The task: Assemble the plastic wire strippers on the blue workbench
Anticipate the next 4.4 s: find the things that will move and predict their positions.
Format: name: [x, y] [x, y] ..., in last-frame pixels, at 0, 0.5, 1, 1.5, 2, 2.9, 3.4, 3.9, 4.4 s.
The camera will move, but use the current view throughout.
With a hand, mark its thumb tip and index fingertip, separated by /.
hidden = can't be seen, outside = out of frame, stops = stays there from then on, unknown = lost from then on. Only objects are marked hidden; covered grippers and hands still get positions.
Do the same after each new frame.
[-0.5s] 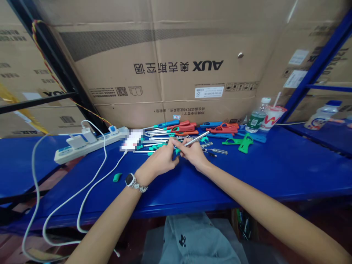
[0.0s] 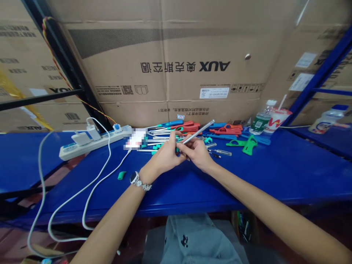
blue plastic handle with metal tube: [186, 142] [188, 136] [194, 136] [196, 135] [193, 145] [188, 161] [183, 164] [161, 170] [161, 170]
black and yellow screwdriver: hidden hidden hidden hidden hidden [208, 153] [207, 156] [183, 128] [187, 138]
small green plastic collar: [178, 150] [179, 146] [188, 140] [198, 133] hidden hidden hidden [154, 172] [154, 172]
left hand: [184, 155]/[184, 137] [185, 152]/[185, 132] [177, 151]/[177, 151] [190, 151]/[191, 151] [155, 147]/[154, 165] [197, 168]/[193, 158] [185, 164]/[183, 164] [182, 153]/[180, 152] [169, 149]/[173, 150]
right hand: [175, 145]/[183, 147] [175, 140]/[181, 144] [189, 131]/[192, 137] [190, 132]/[188, 145] [182, 149]/[184, 147] [203, 154]/[205, 151] [203, 157]/[198, 149] [179, 125]/[183, 116] [175, 141]/[181, 151]

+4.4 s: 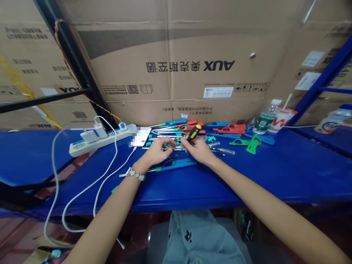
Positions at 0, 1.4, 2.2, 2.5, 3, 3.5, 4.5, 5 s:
blue plastic handle with metal tube: [164, 167] [164, 167] [164, 167] [164, 167] [185, 161] stops
black and yellow screwdriver: [191, 136] [195, 135] [198, 133] [199, 133] [204, 132] [202, 133] [199, 136] [202, 136]
left hand: [173, 148]/[177, 148] [179, 152]/[179, 153] [180, 150]/[180, 152] [180, 151]/[180, 153] [195, 165]/[191, 157] stops
right hand: [179, 140]/[185, 149] [182, 136]/[186, 146] [185, 133]/[189, 145] [185, 134]/[189, 145] [195, 133]/[200, 144] [193, 135]/[199, 146] [190, 138]/[197, 148] [191, 138]/[197, 149]

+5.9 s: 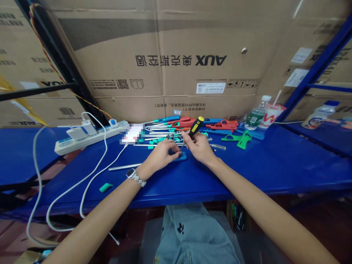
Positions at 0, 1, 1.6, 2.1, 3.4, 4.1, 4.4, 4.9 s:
blue plastic handle with metal tube: [177, 158] [175, 157] [175, 156] [175, 156] [168, 157] stops
black and yellow screwdriver: [194, 130] [190, 130] [189, 131] [188, 132] [186, 130] [184, 128] [186, 129] [187, 130]
left hand: [181, 153]/[179, 154] [183, 161]/[181, 153] [183, 161]/[181, 154] [183, 162]/[180, 155] [190, 118]/[192, 117] [198, 121]/[189, 114] [193, 118]/[195, 120] [190, 119]/[193, 120]
right hand: [181, 133]/[187, 144] [181, 134]/[188, 143] [179, 136]/[186, 144] [177, 137]/[186, 146] [181, 135]/[181, 137] stops

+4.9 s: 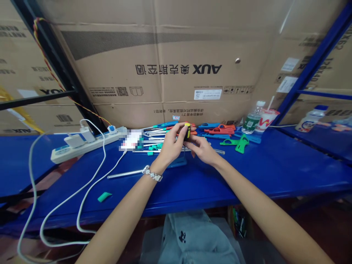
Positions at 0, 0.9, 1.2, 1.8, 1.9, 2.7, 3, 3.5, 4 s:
left hand: [189, 126]/[192, 126] [193, 126]/[194, 127] [181, 137]/[182, 138] [185, 165]/[185, 159] stops
right hand: [181, 142]/[182, 144] [178, 144]/[181, 143] [180, 144]/[181, 144] [178, 143]/[177, 141] [180, 144]/[177, 144] [178, 143]/[187, 145] [178, 143]/[186, 142] [181, 144]/[181, 145] [186, 137]/[189, 139]

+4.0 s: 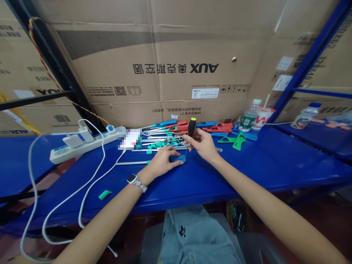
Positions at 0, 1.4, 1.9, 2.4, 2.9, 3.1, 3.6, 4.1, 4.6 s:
blue plastic handle with metal tube: [173, 159] [164, 163] stops
black and yellow screwdriver: [191, 132] [198, 154] stops
blue plastic handle shell: hidden hidden hidden hidden hidden [214, 134] [210, 133] [204, 127] [193, 134]
left hand: [183, 162]/[182, 156] [128, 173]/[121, 182] [167, 139]/[164, 142] [174, 134]/[174, 136] [203, 130]/[204, 129] [208, 134]/[207, 130] [203, 133]/[202, 131] [200, 128]/[200, 125] [184, 135]/[186, 131]
right hand: [183, 136]/[187, 137] [136, 172]/[147, 172] [171, 141]/[178, 147] [192, 134]/[191, 135] [219, 132]/[214, 126] [220, 132]/[216, 127] [214, 132]/[211, 129] [208, 132]/[206, 128] [196, 138]/[193, 134]

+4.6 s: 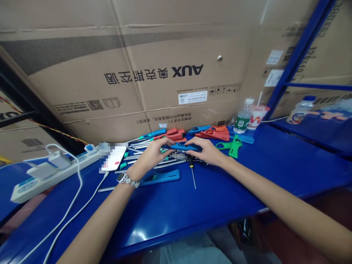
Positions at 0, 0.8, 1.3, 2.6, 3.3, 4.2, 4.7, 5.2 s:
blue plastic handle with metal tube: [151, 180] [148, 175] [151, 145] [157, 148] hidden hidden hidden hidden
blue plastic handle shell: [183, 147] [183, 148] [161, 183] [163, 185] [162, 190] [163, 185] stops
left hand: [173, 150]/[175, 145] [150, 177]/[153, 170] [150, 149]/[153, 142] [156, 160]/[158, 160] [151, 166]/[154, 165] [153, 186]/[148, 186] [145, 183]/[142, 187] [143, 159]/[146, 160]
right hand: [187, 152]/[183, 147] [185, 152]/[183, 147] [167, 181]/[165, 174] [169, 188]/[167, 176] [168, 172]/[165, 166] [167, 153]/[169, 154] [165, 166]/[164, 167] [163, 159]/[162, 159]

